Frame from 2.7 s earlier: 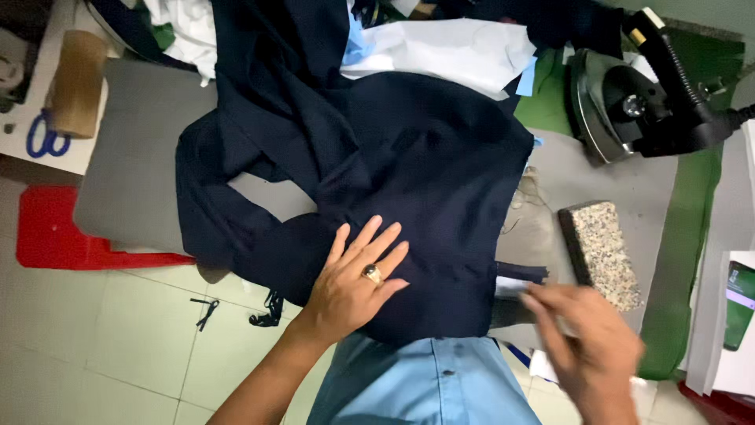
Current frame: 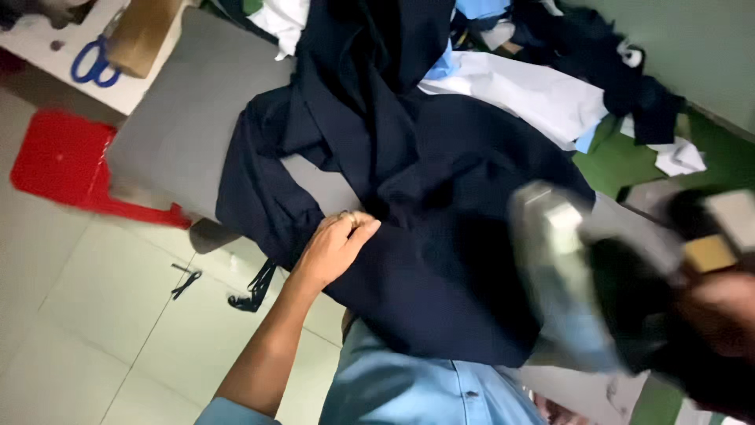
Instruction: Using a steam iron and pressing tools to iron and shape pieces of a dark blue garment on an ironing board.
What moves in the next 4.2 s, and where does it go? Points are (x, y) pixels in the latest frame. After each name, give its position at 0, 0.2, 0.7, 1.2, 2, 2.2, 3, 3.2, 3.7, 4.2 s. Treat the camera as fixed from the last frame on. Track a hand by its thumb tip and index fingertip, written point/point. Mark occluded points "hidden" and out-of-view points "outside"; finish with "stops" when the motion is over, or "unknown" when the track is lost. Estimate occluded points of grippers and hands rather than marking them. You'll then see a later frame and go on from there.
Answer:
black steam iron: (596, 289) (495, 293) (423, 279) (542, 323) (640, 366) (600, 345) (564, 317) (598, 339) (608, 327) (487, 232)
dark blue trousers: (395, 189) (388, 191) (384, 218) (426, 261) (409, 214) (402, 203) (417, 192) (407, 196) (405, 192) (381, 186)
left hand: (375, 226)/(372, 215) (358, 221)/(356, 222) (549, 400)/(558, 360) outside/(543, 412) (437, 246)/(423, 195) (423, 230)/(416, 189) (388, 202)/(385, 224) (403, 201)/(382, 203) (377, 210)/(343, 226) (354, 216)/(345, 244)
right hand: (683, 278)/(689, 270) (479, 321)/(527, 304) (358, 285)/(420, 260) (480, 323)/(529, 288) (620, 355)/(660, 334) (577, 341)/(624, 324) (512, 327)/(555, 300) (559, 346)/(609, 331) (583, 322)/(614, 297) (458, 253)/(497, 225)

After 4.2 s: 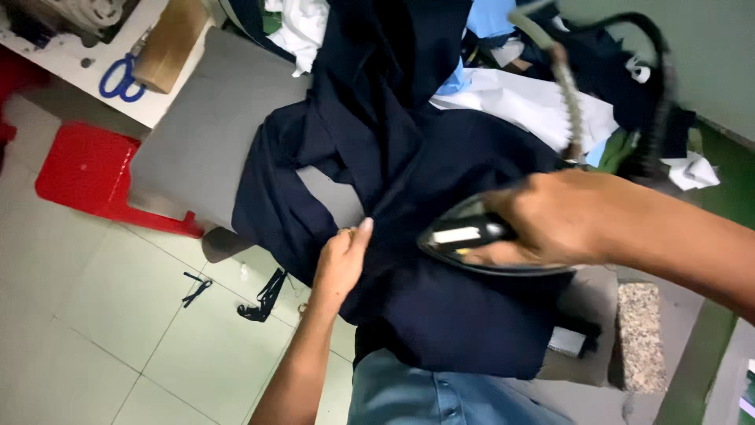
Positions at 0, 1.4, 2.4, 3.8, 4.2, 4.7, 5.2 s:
black steam iron: (501, 238) (696, 206) stops
dark blue trousers: (395, 195) (453, 192) (464, 193) (435, 207) (422, 225) (428, 224) (238, 72)
left hand: (368, 224)/(359, 251) (386, 277)/(372, 243) (459, 305)/(459, 243) (395, 235)/(370, 230) (348, 198)/(322, 194) (204, 57)/(199, 44) unknown
right hand: (473, 259)/(511, 233) (708, 152)/(716, 186) (549, 311)/(561, 317) (584, 323)/(600, 313) (592, 292)/(593, 254) (705, 20)/outside unknown

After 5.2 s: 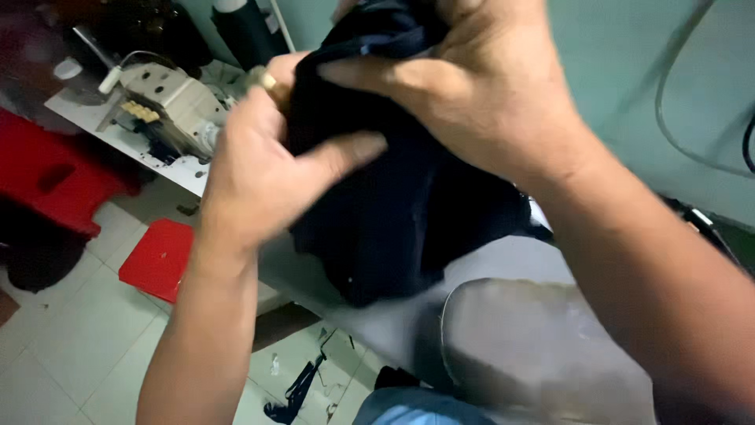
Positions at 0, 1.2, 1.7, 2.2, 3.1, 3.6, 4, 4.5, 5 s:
dark blue trousers: (395, 165) outside outside (85, 151) (316, 201) stops
padded pressing block with wooden base: (543, 348) (543, 348) (543, 348) (543, 348) (541, 410) (508, 182) (509, 175) stops
long dark blue fabric strip: hidden hidden hidden hidden hidden (369, 152) (436, 217) (429, 224) (414, 316)
light blue cloth: (473, 179) (473, 179) (473, 179) (473, 179) (431, 156) (432, 180) stops
right hand: (344, 68)/(367, 16) outside outside (132, 146)/(89, 96) outside (567, 200)/(559, 212) (569, 213)/(569, 219) (446, 295)/(462, 273) (528, 372)/(525, 385)

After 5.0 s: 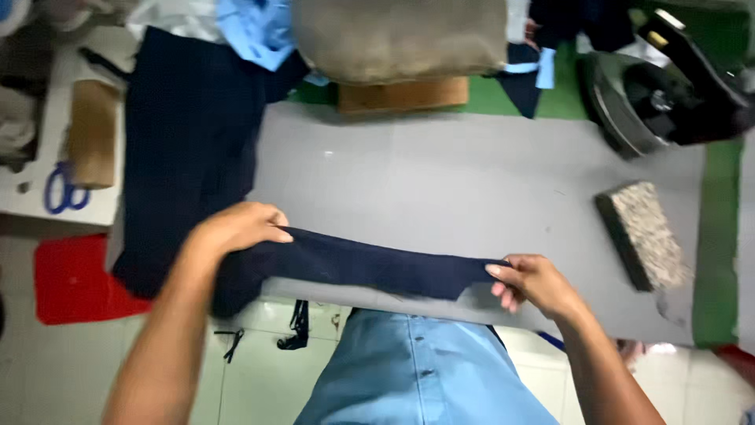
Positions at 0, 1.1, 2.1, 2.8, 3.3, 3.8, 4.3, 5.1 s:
black steam iron: (655, 100) (655, 100) hidden (482, 248) (405, 239) (328, 223) (467, 250) (397, 232)
long dark blue fabric strip: (354, 266) (343, 235) (344, 216) (355, 229) (344, 215) (326, 197) (326, 197) (317, 207)
left hand: (289, 230)/(285, 223) (484, 299)/(486, 258) (470, 290)/(464, 273) (414, 261)/(400, 230) (292, 221)/(281, 213) (378, 282)/(376, 278) (398, 273)/(386, 263) (315, 225)/(305, 204)
right hand: (489, 267)/(489, 279) (550, 271)/(555, 266) unknown

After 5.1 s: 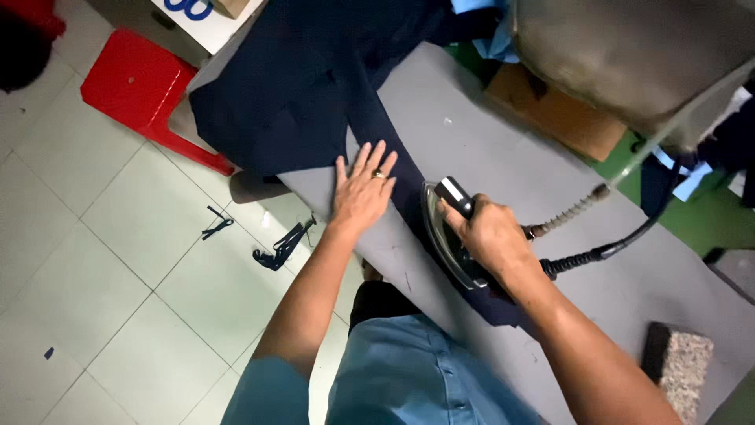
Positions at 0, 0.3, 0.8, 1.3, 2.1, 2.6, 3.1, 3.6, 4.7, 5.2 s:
black steam iron: (470, 236) (424, 178) (404, 172) (518, 293) (643, 265) (656, 265) (656, 265) (656, 265) (531, 303) (484, 253)
long dark blue fabric strip: (395, 165) (403, 193) (403, 193) (403, 193) (414, 194) (490, 112) (414, 209) (416, 204) (406, 203) (394, 194)
left hand: (397, 180)/(399, 156) (365, 167)/(367, 141) (347, 160)/(336, 130) (416, 204)/(412, 176) (492, 273)/(497, 273) (442, 29)/outside (372, 199)/(343, 181) (480, 298)/(494, 269) (533, 242)/(533, 237) (385, 212)/(393, 175)
right hand: (441, 206)/(470, 219) (393, 142)/(422, 155) (369, 144)/(401, 149) (492, 294)/(519, 292) (655, 263)/(695, 260) (521, 290)/(538, 276) (529, 309)/(535, 293) (502, 300)/(536, 269) (499, 308)/(517, 298) (439, 254)/(464, 241)

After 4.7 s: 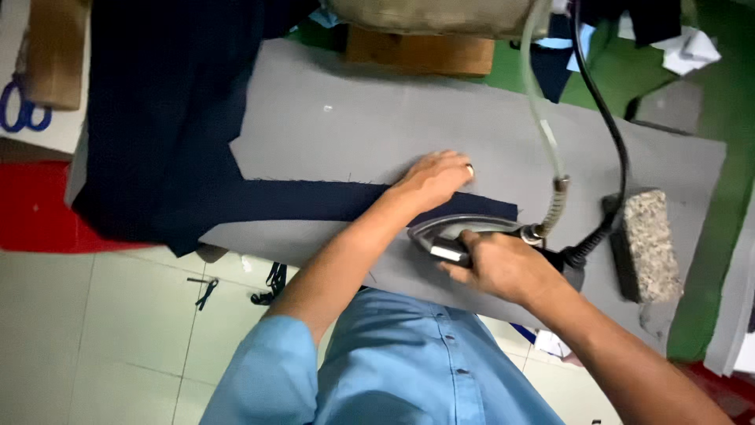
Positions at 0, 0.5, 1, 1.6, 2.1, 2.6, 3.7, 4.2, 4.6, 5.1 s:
black steam iron: (484, 246) (415, 225) (331, 219) (339, 219) (451, 231) (492, 228) (399, 219) (399, 217) (395, 223) (414, 231)
long dark blue fabric strip: (342, 201) (326, 199) (301, 196) (301, 196) (301, 196) (319, 195) (285, 207) (285, 207) (295, 206) (319, 204)
left hand: (464, 184)/(463, 179) (314, 228)/(302, 190) (267, 235)/(254, 221) (403, 247)/(387, 250) (369, 249)/(356, 251) (396, 251)/(379, 213) (312, 247)/(309, 239) (325, 259)/(324, 254) (309, 221)/(298, 202) (310, 208)/(301, 194)
right hand: (449, 271)/(466, 249) (365, 254)/(389, 225) (275, 236)/(308, 207) (275, 241)/(315, 207) (407, 232)/(431, 220) (465, 243)/(488, 217) (443, 258)/(407, 203) (446, 250)/(409, 196) (347, 236)/(382, 210) (362, 256)/(393, 240)

